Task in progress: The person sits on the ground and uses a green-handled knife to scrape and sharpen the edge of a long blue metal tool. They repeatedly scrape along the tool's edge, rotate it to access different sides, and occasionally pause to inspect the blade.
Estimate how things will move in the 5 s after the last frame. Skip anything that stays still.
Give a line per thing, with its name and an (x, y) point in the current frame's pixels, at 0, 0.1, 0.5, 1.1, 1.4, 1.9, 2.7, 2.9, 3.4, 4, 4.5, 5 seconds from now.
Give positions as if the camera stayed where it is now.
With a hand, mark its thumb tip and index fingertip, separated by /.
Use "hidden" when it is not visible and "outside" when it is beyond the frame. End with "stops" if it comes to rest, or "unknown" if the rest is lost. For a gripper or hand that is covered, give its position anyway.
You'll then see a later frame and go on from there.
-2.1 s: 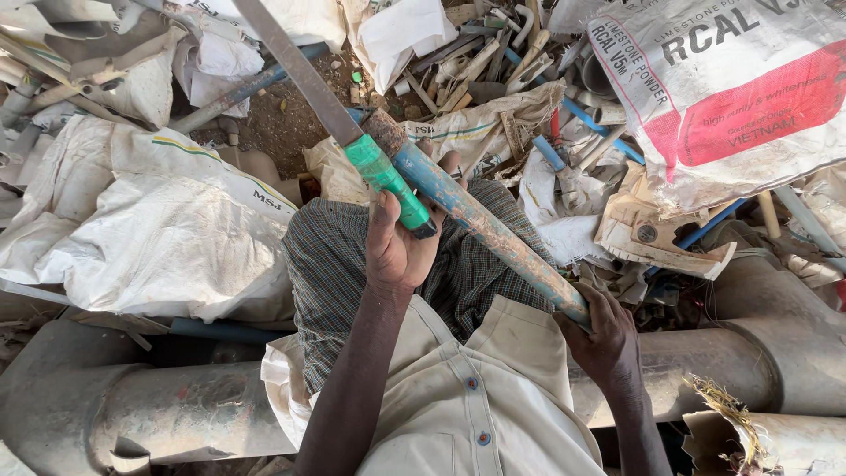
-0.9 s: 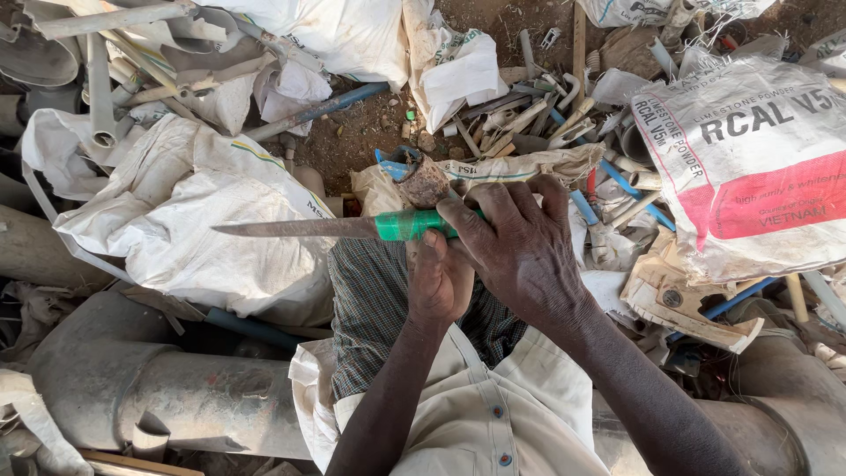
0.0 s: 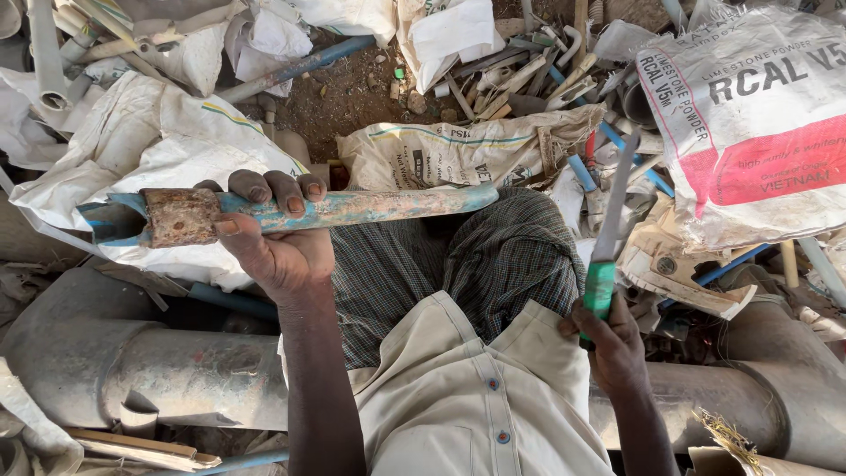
green-handled knife: (609, 235) (572, 247) (498, 246) (467, 251) (471, 253) (411, 275) (407, 275) (373, 287) (334, 273) (293, 278) (291, 270) (275, 270)
worn blue pipe with rusty collar: (297, 212) (292, 216) (250, 230) (161, 310) (146, 324) (132, 322) (134, 355) (131, 345) (132, 338) (123, 355) (109, 358) (102, 365)
left hand: (229, 232)/(223, 195) (227, 238)/(224, 199) (189, 264)/(163, 215) (41, 400)/outside outside/(66, 343) outside/(87, 332) outside outside outside outside outside outside/(56, 373)
right hand: (584, 305)/(584, 294) (560, 309)/(565, 302) (518, 295)/(517, 271) (494, 297)/(496, 272) (497, 299)/(500, 275) (452, 309)/(449, 286) (426, 311)/(422, 287) (404, 326)/(393, 295) (370, 317)/(362, 284) (337, 315)/(330, 285) (334, 303)/(332, 282) (326, 303)/(322, 293)

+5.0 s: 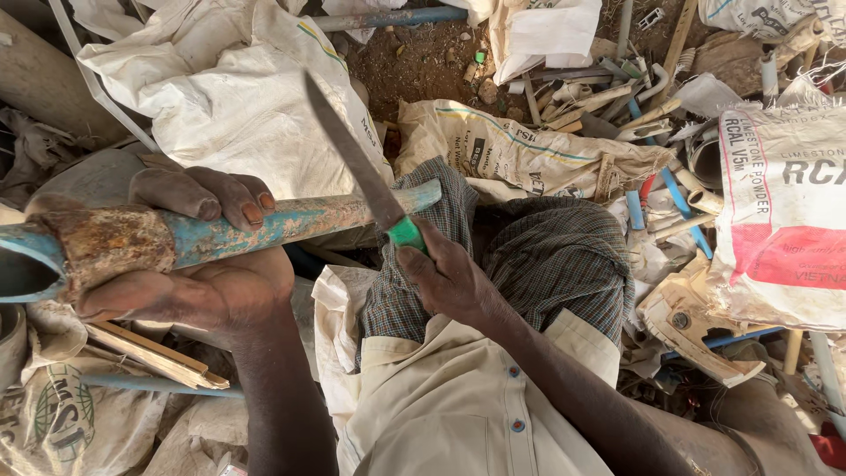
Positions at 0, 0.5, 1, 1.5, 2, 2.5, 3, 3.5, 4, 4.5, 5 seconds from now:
green-handled knife: (379, 198) (379, 206) (403, 202) (411, 209) (385, 207) (332, 213) (300, 225) (291, 222) (319, 210) (301, 220) (262, 240)
worn blue pipe with rusty collar: (251, 227) (242, 225) (259, 220) (259, 222) (251, 213) (233, 227) (225, 241) (227, 230) (256, 237) (263, 240) (266, 245)
left hand: (106, 319)/(206, 220) (104, 269)/(121, 192) (165, 237)/(181, 196) (158, 240)/(150, 173) (128, 260)/(160, 169) (118, 273)/(146, 183) (98, 301)/(131, 216) (140, 294)/(129, 213) (173, 283)/(173, 238) (193, 290)/(208, 249) (181, 293)/(208, 250)
right hand: (421, 247)/(411, 236) (414, 249)/(404, 240) (424, 255)/(418, 244) (426, 250)/(419, 246) (414, 263)/(401, 251) (378, 280)/(365, 242) (374, 283)/(363, 242) (374, 300)/(359, 265) (388, 288)/(371, 246) (363, 306)/(347, 267) (338, 317)/(327, 273)

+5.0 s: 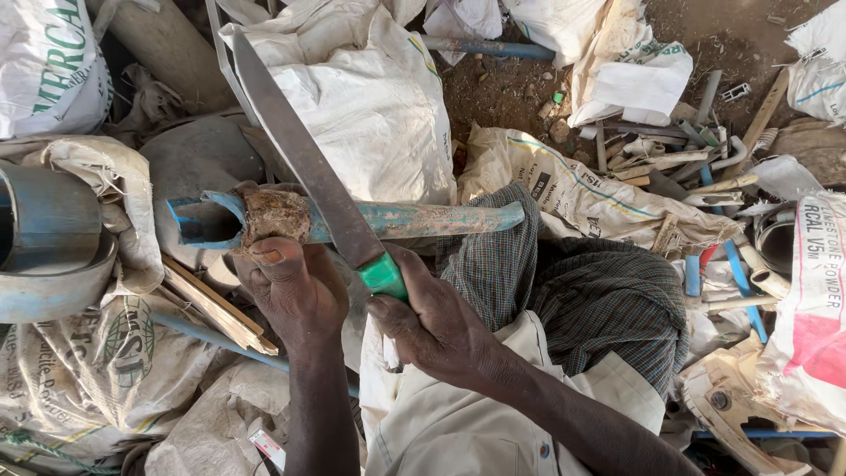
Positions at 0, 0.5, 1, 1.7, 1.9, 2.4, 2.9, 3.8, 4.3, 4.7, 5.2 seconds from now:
green-handled knife: (341, 216) (360, 238) (385, 231) (326, 224) (384, 249) (458, 233) (461, 239) (499, 253) (521, 249) (533, 254) (533, 264)
worn blue pipe with rusty collar: (346, 221) (340, 231) (343, 237) (347, 224) (349, 227) (332, 238) (328, 239) (341, 246) (343, 247) (344, 247) (320, 266)
left hand: (269, 251)/(290, 216) (262, 261)/(268, 229) (294, 258)/(281, 240) (275, 252)/(283, 231) (274, 268)/(272, 220) (254, 285)/(235, 228) (231, 278)/(209, 227) (227, 296)/(234, 211) (202, 338)/(235, 225) (170, 354)/(222, 205) (158, 329)/(238, 270)
right hand: (400, 303)/(392, 259) (398, 309)/(391, 269) (398, 304)/(390, 266) (395, 314)/(404, 249) (391, 315)/(397, 258) (460, 281)/(458, 263) (484, 288)/(495, 255) (505, 296)/(512, 271) (510, 296)/(516, 280) (520, 298)/(526, 283) (519, 306)/(528, 282)

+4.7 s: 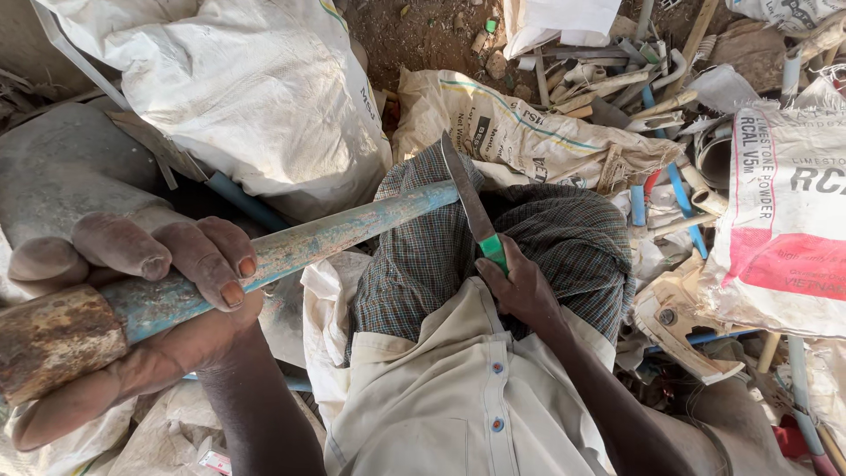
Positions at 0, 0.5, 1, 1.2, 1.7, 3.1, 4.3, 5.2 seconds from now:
green-handled knife: (478, 221) (479, 232) (479, 232) (445, 242) (452, 233) (489, 234) (492, 228) (490, 227)
worn blue pipe with rusty collar: (245, 267) (229, 288) (242, 246) (251, 239) (296, 204) (168, 222) (297, 209) (312, 215)
left hand: (32, 445)/(52, 255) (28, 404)/(121, 314) (65, 373)/(116, 225) (95, 348)/(150, 216) (278, 233)/(276, 166) (85, 252)/(113, 223) (239, 194)/(247, 194) (358, 201)/(349, 194)
right hand: (470, 269)/(475, 251) (469, 278)/(476, 251) (468, 272)/(477, 253) (468, 284)/(470, 255) (468, 284)/(473, 258) (488, 274)/(488, 271) (487, 260)/(487, 260) (485, 265)/(483, 266)

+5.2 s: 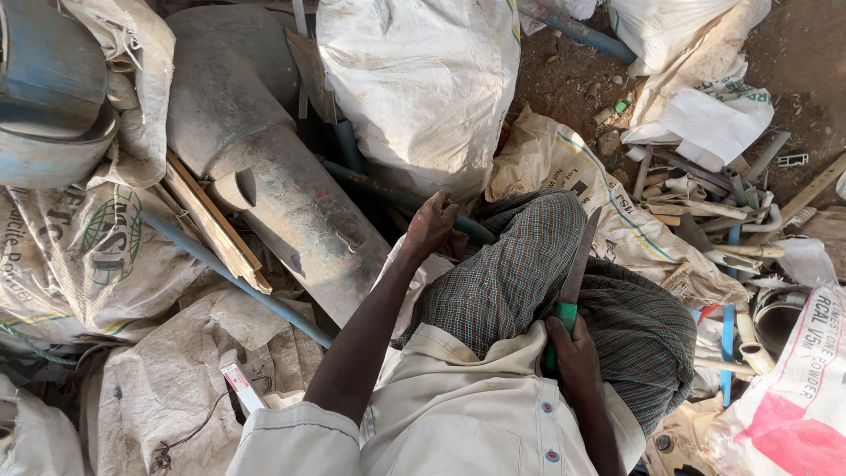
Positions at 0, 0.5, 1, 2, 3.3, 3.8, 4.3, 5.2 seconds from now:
green-handled knife: (571, 291) (576, 286) (577, 291) (596, 302) (675, 306) (703, 259) (705, 251) (757, 258)
worn blue pipe with rusty collar: (407, 201) (380, 190) (376, 196) stops
left hand: (456, 209)/(448, 198) (456, 235)/(463, 226) (455, 251)/(455, 229) (456, 252)/(448, 243) (672, 244)/(655, 229) (675, 240)/(670, 221) (683, 237)/(675, 218) (700, 255)/(673, 259)
right hand: (550, 324)/(546, 323) (558, 323)/(559, 311) (563, 325)/(569, 307) (579, 334)/(583, 315) (654, 326)/(653, 324) (684, 277)/(693, 280) (685, 266)/(696, 267) (722, 294)/(733, 286)

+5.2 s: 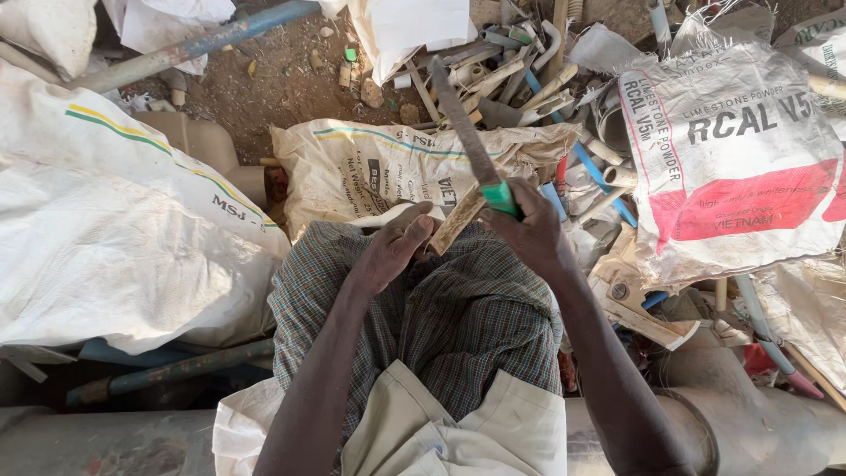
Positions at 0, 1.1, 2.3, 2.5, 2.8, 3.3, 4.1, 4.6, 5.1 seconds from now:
green-handled knife: (481, 161) (427, 273) (440, 345) (410, 344) (404, 337) (402, 344) (399, 332) stops
short dirty beige plastic pipe fragment: (460, 217) (388, 241) (371, 295) (357, 290) (353, 292) (344, 304) (348, 287) (352, 287) (355, 283)
left hand: (426, 216)/(433, 216) (397, 262)/(379, 234) (342, 305)/(385, 287) (329, 299)/(379, 286) (324, 297)/(380, 289) (305, 301)/(366, 299) (323, 288)/(365, 279) (322, 287)/(367, 280) (353, 281)/(366, 278)
right hand: (484, 217)/(490, 198) (435, 319)/(436, 289) (443, 385)/(437, 357) (424, 390)/(423, 360) (416, 377)/(412, 350) (415, 380)/(411, 352) (416, 371)/(411, 332) (413, 375)/(409, 339) (409, 375)/(405, 341)

